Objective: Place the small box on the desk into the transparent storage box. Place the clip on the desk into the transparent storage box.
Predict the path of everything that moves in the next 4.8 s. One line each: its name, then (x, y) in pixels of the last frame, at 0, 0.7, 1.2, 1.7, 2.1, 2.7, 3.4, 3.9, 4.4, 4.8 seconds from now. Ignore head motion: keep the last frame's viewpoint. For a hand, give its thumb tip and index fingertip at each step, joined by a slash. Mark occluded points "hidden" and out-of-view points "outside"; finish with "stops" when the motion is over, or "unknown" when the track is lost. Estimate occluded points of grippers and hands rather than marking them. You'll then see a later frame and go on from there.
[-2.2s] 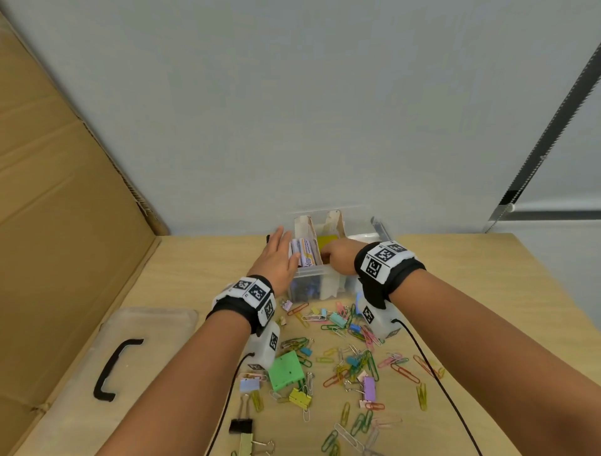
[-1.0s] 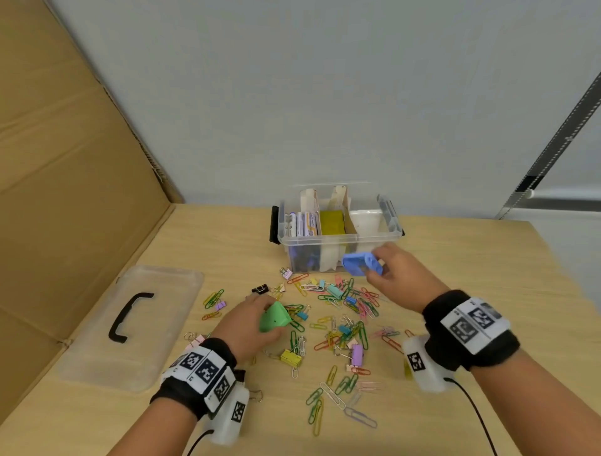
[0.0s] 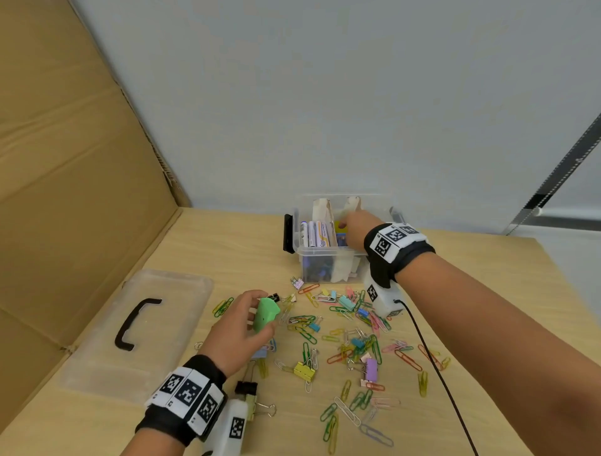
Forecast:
small green box: (266, 312) (346, 211) (344, 217) (338, 217) (339, 222) (343, 225) stops
purple binder clip: (371, 370) (371, 370) (371, 370) (371, 370) (371, 370) (371, 370) (371, 366) (385, 341) hidden hidden
left hand: (276, 322)/(269, 292) (337, 234)/(331, 199) (315, 239)/(308, 217) (316, 241)/(309, 218) (315, 241)/(308, 217) (310, 240)/(307, 212) (315, 382)/(319, 366) (315, 321)/(311, 320) (322, 323)/(314, 312) (317, 318)/(313, 313)
right hand: (347, 237)/(344, 229) (349, 214)/(344, 205) (351, 219)/(345, 209) (350, 218)/(346, 208) (348, 226)/(351, 219) (354, 214)/(345, 211) (368, 377)/(360, 360) (386, 334)/(379, 339) (360, 303)/(338, 290) (347, 302)/(355, 299)

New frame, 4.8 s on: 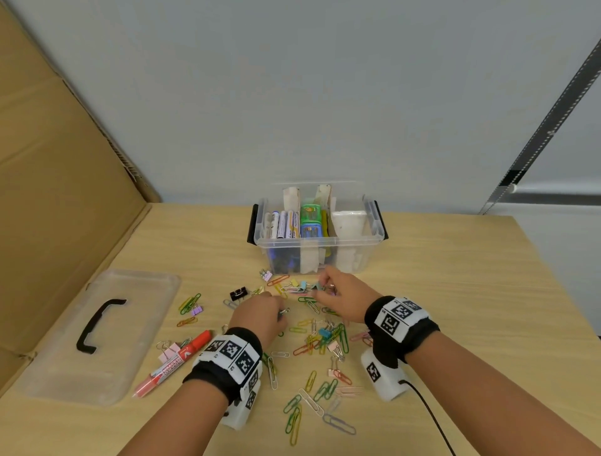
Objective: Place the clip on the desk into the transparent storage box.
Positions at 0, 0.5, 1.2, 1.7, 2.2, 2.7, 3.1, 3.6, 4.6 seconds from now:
left hand: (283, 310)/(281, 305) (280, 306)/(278, 305) (288, 296)/(288, 296) (354, 190)/(348, 194) (350, 197)/(356, 193) (310, 256)/(317, 254) (282, 294)/(306, 273) (299, 295)/(301, 285) (274, 278)/(281, 290)
right hand: (311, 293)/(321, 289) (339, 216)/(347, 214) (357, 205)/(352, 193) (368, 229)/(379, 206) (370, 230)/(377, 210) (383, 251)/(388, 238) (329, 340)/(334, 336) (338, 321)/(334, 322) (339, 301)/(338, 298)

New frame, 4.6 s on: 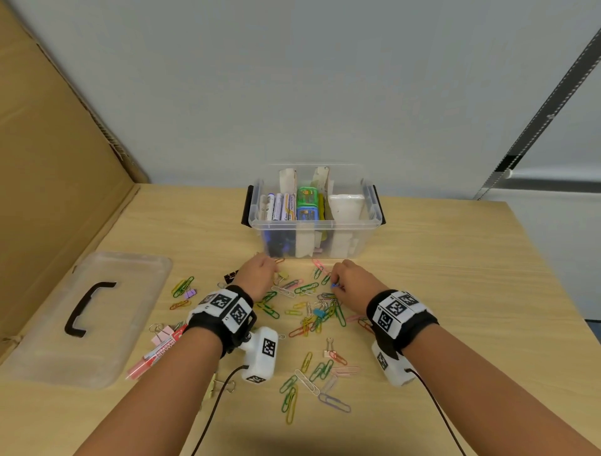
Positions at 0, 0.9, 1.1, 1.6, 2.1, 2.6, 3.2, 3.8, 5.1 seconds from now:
small teal binder clip: (319, 312) (318, 312) (318, 309) (353, 288) (380, 289) (380, 302) (376, 277) (357, 182) hidden
left hand: (269, 260)/(277, 273) (264, 275)/(262, 282) (254, 283)/(262, 287) (287, 298)/(293, 302) (315, 327)/(323, 326) (334, 355)/(341, 343) (324, 340)/(319, 329) (302, 321)/(298, 309) (344, 182)/(355, 163)
right hand: (335, 284)/(334, 281) (319, 311)/(316, 305) (315, 312)/(315, 305) (353, 277)/(351, 291) (380, 284)/(380, 293) (377, 294)/(362, 288) (373, 264)/(357, 267) (345, 169)/(346, 171) (361, 215)/(367, 191)

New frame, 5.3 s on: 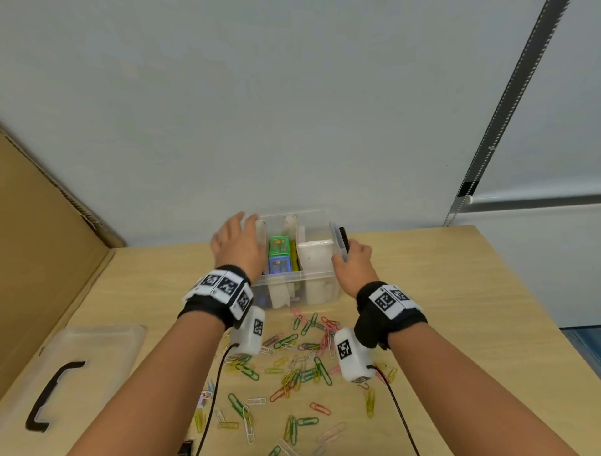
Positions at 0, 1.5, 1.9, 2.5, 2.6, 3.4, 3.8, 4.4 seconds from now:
left hand: (261, 240)/(254, 212) (233, 270)/(218, 254) (233, 270)/(217, 254) (233, 270)/(216, 253) (233, 269)/(217, 253) (237, 261)/(223, 247) (236, 258)/(224, 247) (237, 242)/(216, 239)
right hand: (336, 255)/(345, 242) (331, 330)/(312, 290) (336, 327)/(318, 292) (336, 325)/(315, 296) (338, 326)/(316, 297) (333, 299)/(329, 286) (332, 278)/(325, 280) (367, 341)/(355, 347)

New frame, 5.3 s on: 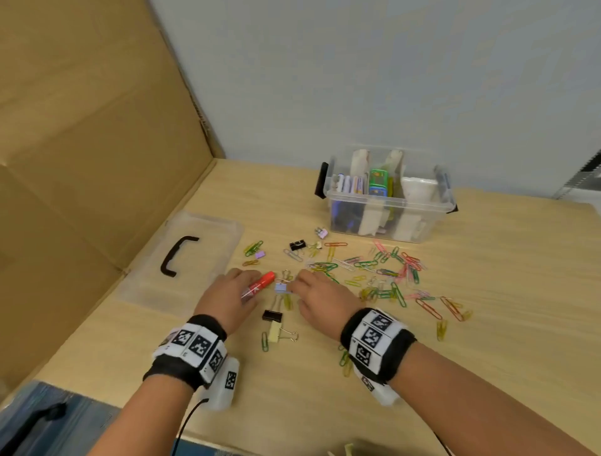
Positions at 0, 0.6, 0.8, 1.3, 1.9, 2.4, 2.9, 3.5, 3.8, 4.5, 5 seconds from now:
red marker: (255, 287) (230, 269) (207, 254) (236, 298) (246, 300) stops
large black binder clip: (272, 316) (272, 316) (272, 316) (272, 316) (272, 316) (272, 316) (272, 316) (272, 312) (284, 314) (308, 245) (338, 221)
small black binder clip: (298, 245) (298, 245) (298, 245) (298, 245) (298, 245) (298, 245) (298, 245) (298, 245) (298, 245) (296, 245) (318, 213)
pale yellow binder clip: (274, 332) (274, 332) (274, 332) (274, 332) (274, 332) (279, 327) (309, 319) hidden hidden hidden hidden
pale blue binder clip: (281, 288) (310, 291) (317, 290) (318, 290) (320, 290) hidden hidden hidden hidden hidden hidden
pink binder clip: hidden hidden hidden hidden (242, 278) (251, 276) hidden hidden hidden hidden (251, 246)
small purple binder clip: (260, 254) (260, 254) (260, 254) (260, 254) (260, 254) (260, 254) (260, 254) (262, 255) (260, 259) (253, 244) (260, 240)
left hand: (258, 294)/(260, 270) (231, 250)/(235, 249) (202, 236)/(209, 232) (250, 284)/(244, 272) (238, 279)/(246, 264) (259, 279)/(254, 270) (246, 252)/(245, 243) (261, 255)/(255, 256) (258, 248)/(255, 248) (255, 246)/(248, 247) (261, 244)/(264, 238)
right hand: (302, 298)/(290, 286) (313, 290)/(304, 280) (324, 289)/(315, 284) (341, 284)/(328, 270) (310, 291)/(307, 284) (271, 332)/(270, 308) (297, 300)/(296, 313) (259, 312)/(271, 289) (274, 314)/(286, 300) (297, 240)/(305, 239) (324, 207)/(323, 211)

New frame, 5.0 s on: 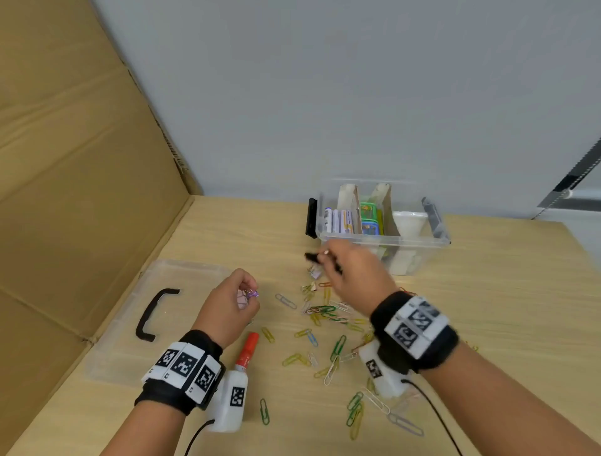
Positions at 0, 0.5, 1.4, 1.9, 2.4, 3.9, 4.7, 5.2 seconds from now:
large black binder clip: (336, 267) (401, 203) hidden hidden hidden hidden hidden hidden
pink binder clip: (242, 301) (265, 296) hidden hidden hidden hidden hidden hidden
small purple binder clip: (252, 293) (275, 289) hidden hidden hidden hidden hidden hidden
small lilac binder clip: (316, 273) (316, 273) (316, 273) (316, 273) (316, 273) (422, 187) hidden hidden
left hand: (253, 296)/(256, 290) (277, 294)/(286, 290) (404, 205)/(410, 198) (387, 181)/(399, 176) (296, 285)/(304, 280) (296, 291)/(291, 293) (416, 209)/(408, 203) (412, 190)/(425, 186)
right hand: (322, 254)/(320, 257) (400, 188)/(411, 186) (429, 234)/(440, 215) (428, 237)/(441, 216) (379, 268)/(371, 256) (418, 191)/(422, 191) (423, 261)/(434, 226) (426, 268)/(433, 225)

